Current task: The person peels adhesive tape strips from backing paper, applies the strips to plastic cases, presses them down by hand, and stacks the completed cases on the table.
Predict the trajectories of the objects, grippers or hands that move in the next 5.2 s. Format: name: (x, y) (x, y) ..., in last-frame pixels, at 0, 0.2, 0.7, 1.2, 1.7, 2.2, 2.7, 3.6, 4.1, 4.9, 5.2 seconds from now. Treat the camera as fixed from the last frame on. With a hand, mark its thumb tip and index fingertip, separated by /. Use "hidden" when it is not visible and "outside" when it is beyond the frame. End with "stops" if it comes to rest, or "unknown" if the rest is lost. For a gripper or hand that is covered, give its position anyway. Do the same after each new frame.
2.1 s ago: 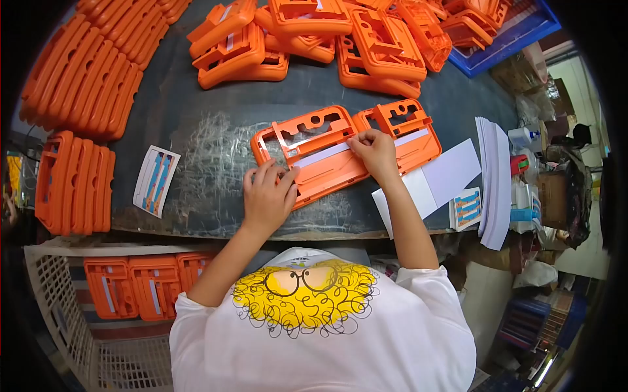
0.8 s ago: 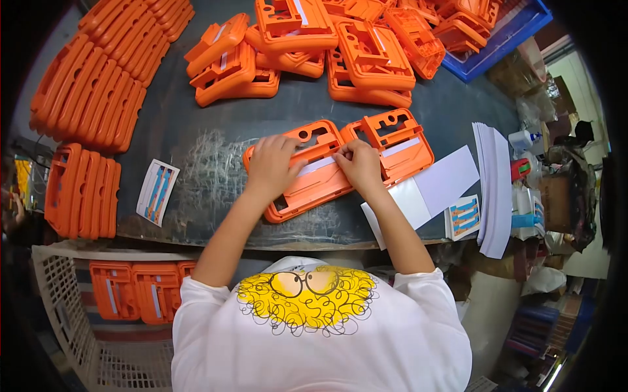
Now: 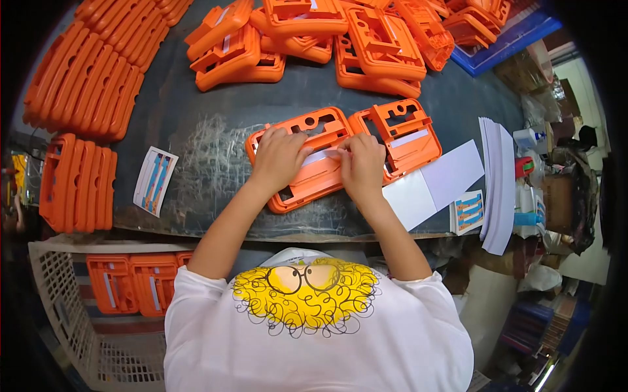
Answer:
orange plastic case: (303, 159) (303, 159) (305, 159) (306, 158) (305, 159) (306, 159) (305, 159) (307, 159) (309, 158) (252, 10) (250, 10)
orange plastic case: (398, 137) (398, 137) (398, 137) (398, 137) (398, 137) (398, 137) (398, 137) (398, 137) (396, 137) (325, 3) (330, 3)
white adhesive tape strip: (318, 156) (321, 157) (324, 154) (325, 153) (325, 152) (326, 152) (326, 152) (327, 151) (325, 154) outside outside
left hand: (310, 150)/(304, 139) (308, 148)/(305, 140) (306, 147)/(305, 138) (310, 156)/(304, 139) (311, 156)/(305, 140) (311, 156)/(305, 139) (311, 157)/(304, 140) (308, 156)/(305, 141) (305, 157)/(310, 135) (242, 2)/outside (237, 1)/outside
right hand: (341, 150)/(344, 149) (344, 151)/(348, 149) (347, 141)/(351, 143) (346, 142)/(353, 142) (347, 138)/(354, 138) (348, 140)/(353, 140) (348, 141)/(354, 141) (311, 183)/(316, 164) (384, 138)/(399, 122) (342, 6)/outside (432, 17)/(442, 21)

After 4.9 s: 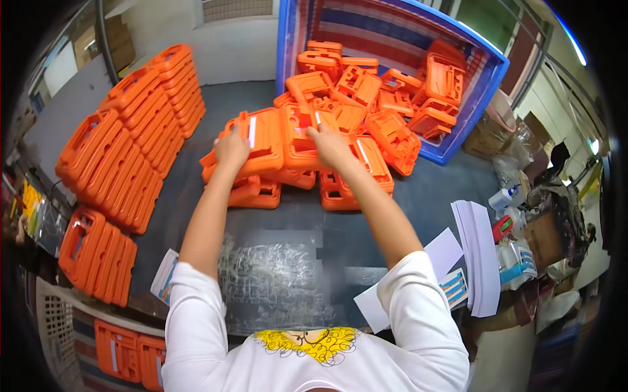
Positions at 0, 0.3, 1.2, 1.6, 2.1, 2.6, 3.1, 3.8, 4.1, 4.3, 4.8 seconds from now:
orange plastic case: hidden (392, 137) (416, 118) (322, 197) (235, 268) (255, 265) stops
orange plastic case: (394, 140) (401, 150) (428, 138) (380, 204) (340, 251) (331, 247) stops
backing sheet with tape strips: (432, 265) (432, 265) (432, 265) (432, 265) (432, 265) (432, 265) (410, 285) (419, 277) (419, 279) (423, 290) (412, 299)
left hand: (245, 137)/(237, 122) (242, 138)/(227, 123) (258, 227)/(257, 213) (316, 251)/(323, 232) (193, 276)/(193, 268) (259, 262)/(257, 249) (385, 316)/(396, 293) (372, 304)/(375, 301) (372, 301)/(372, 300) (363, 309)/(365, 307) (388, 312)/(391, 290)
right hand: (320, 142)/(308, 131) (392, 133)/(401, 133) (438, 160)/(430, 156) (416, 223)/(403, 220) (378, 276)/(374, 268) (346, 238)/(342, 227) (407, 272)/(402, 264) (449, 276)/(453, 271) (429, 279)/(432, 272) (442, 290)/(442, 285) (400, 284)/(394, 278)

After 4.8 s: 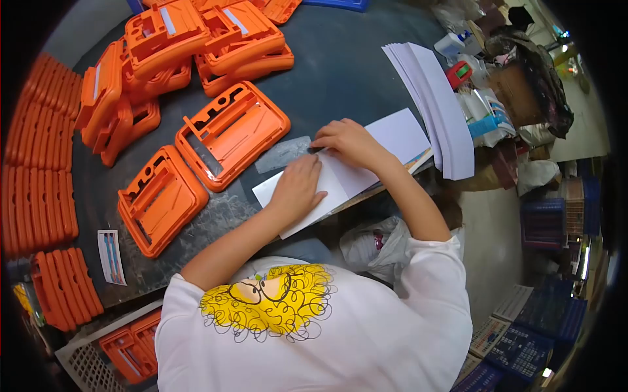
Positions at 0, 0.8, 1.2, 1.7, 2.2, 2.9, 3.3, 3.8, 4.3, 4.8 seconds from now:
white adhesive tape strip: hidden hidden (339, 166) (366, 187) (308, 179) (252, 182) (220, 164) (274, 81) (214, 136) (212, 137)
white adhesive tape strip: hidden hidden hidden (363, 191) (304, 182) (246, 182) (214, 167) (127, 156) (200, 132) (197, 131)
left hand: (325, 194)/(319, 164) (322, 194)/(316, 161) (322, 193)/(317, 161) (322, 194)/(318, 162) (298, 193)/(294, 185) (236, 205)/(232, 203) (220, 192)/(217, 194) (159, 176)/(143, 162) (200, 170)/(177, 141) (202, 171)/(177, 141)
right hand: (329, 153)/(319, 147) (345, 149)/(343, 147) (353, 160)/(349, 154) (381, 211)/(387, 203) (313, 158)/(334, 152) (247, 88)/(249, 68) (232, 180)/(235, 177) (273, 95)/(270, 97) (222, 138)/(221, 140) (220, 138)/(220, 140)

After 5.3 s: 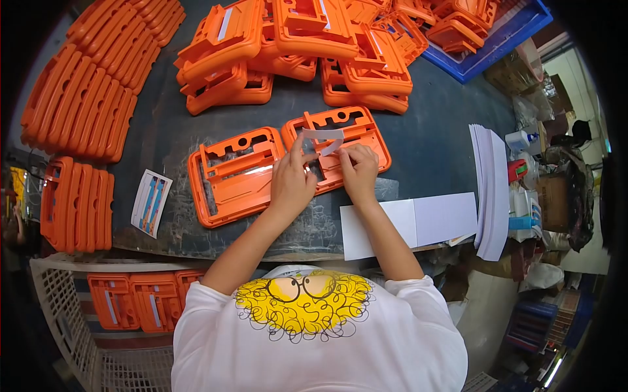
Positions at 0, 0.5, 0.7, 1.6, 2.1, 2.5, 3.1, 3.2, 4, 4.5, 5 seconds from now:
white adhesive tape strip: (332, 147) (332, 147) (337, 141) (333, 142) (334, 142) (333, 144) (352, 143) (351, 143) (356, 147) stops
right hand: (340, 152)/(338, 152) (340, 152)/(340, 153) (335, 150)/(339, 151) (332, 151)/(337, 154) (332, 153)/(337, 155) (332, 153)/(337, 156) (360, 147)/(365, 144) (375, 138)/(379, 135) (374, 134)/(377, 138) (373, 137)/(376, 141) (368, 149)/(372, 132)

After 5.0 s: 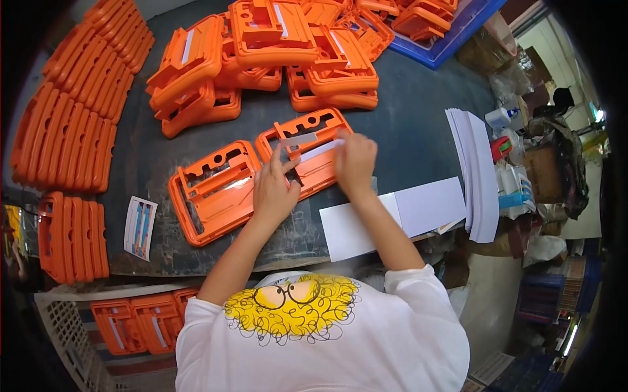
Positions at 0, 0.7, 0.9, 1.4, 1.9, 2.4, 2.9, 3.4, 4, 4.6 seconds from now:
orange plastic case: (218, 192) (218, 192) (227, 196) (261, 196) (261, 195) (261, 195) (266, 192) stops
orange plastic case: (310, 152) (310, 152) (310, 152) (310, 152) (310, 152) (310, 152) (310, 152) (310, 152) (310, 152) (343, 153)
white adhesive tape strip: (321, 150) (310, 168) (310, 168) (310, 168) (310, 168) (310, 168) (310, 168) (310, 168) (310, 168) (348, 155)
white adhesive tape strip: (299, 139) (347, 158) (370, 153) (294, 179) (289, 183) (289, 184) (290, 184) (286, 185) stops
left hand: (293, 180)/(278, 142) (236, 172)/(238, 166) (215, 186)/(212, 180) (234, 212)/(232, 205) (238, 224)/(239, 212) (240, 225)/(239, 208) (254, 230)/(245, 207) (254, 230)/(246, 207) (254, 229)/(246, 207) (247, 224)/(240, 202)
right hand: (339, 149)/(341, 132) (343, 166)/(344, 166) (363, 159)/(364, 155) (279, 194)/(284, 190) (273, 196)/(275, 196) (271, 197)/(273, 196) (316, 163)/(323, 166) (292, 179)/(299, 178) (297, 176)/(305, 176) (321, 156)/(335, 137)

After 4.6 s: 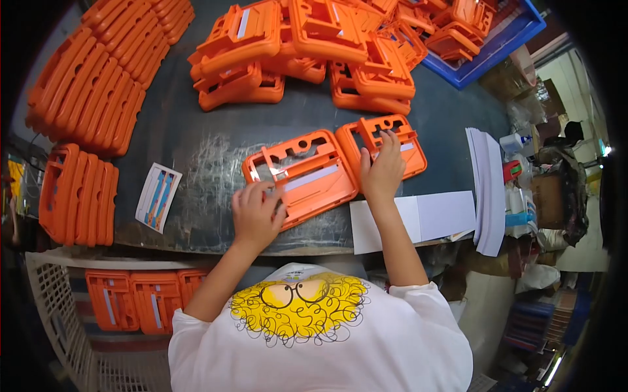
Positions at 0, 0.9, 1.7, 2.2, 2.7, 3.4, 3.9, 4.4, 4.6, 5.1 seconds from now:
orange plastic case: (300, 179) (346, 137) (437, 96) stops
orange plastic case: (382, 151) (436, 125) stops
white adhesive tape strip: (401, 148) (461, 110) hidden hidden hidden hidden hidden hidden hidden hidden
white adhesive tape strip: (310, 177) (344, 130) (436, 81) hidden hidden hidden hidden hidden hidden hidden
orange plastic case: (405, 45) (405, 45) (414, 40) (417, 46) (431, 55) stops
orange plastic case: hidden (367, 19) (367, 19) (367, 19) (365, 18) (366, 1) outside (435, 73) (354, 139) (338, 167)
orange plastic case: hidden hidden hidden hidden hidden (358, 25) outside (347, 124) (274, 183) (217, 183)
left hand: (282, 204)/(280, 181) (361, 155)/(360, 123) (344, 178)/(347, 153) (344, 174)/(345, 152) (345, 175)/(345, 153) (345, 174)/(344, 152) (345, 174)/(345, 151) (297, 136)/(306, 115) (273, 186)/(275, 160) (239, 230)/(249, 223)
right hand: (361, 150)/(377, 134) (425, 142)/(418, 131) (398, 39)/(401, 36) (385, 46)/(389, 37) (364, 18)/(359, 25) (380, 7)/(376, 11) outside (447, 68)/(420, 54) (386, 111)/(361, 97) (373, 188)/(361, 183)

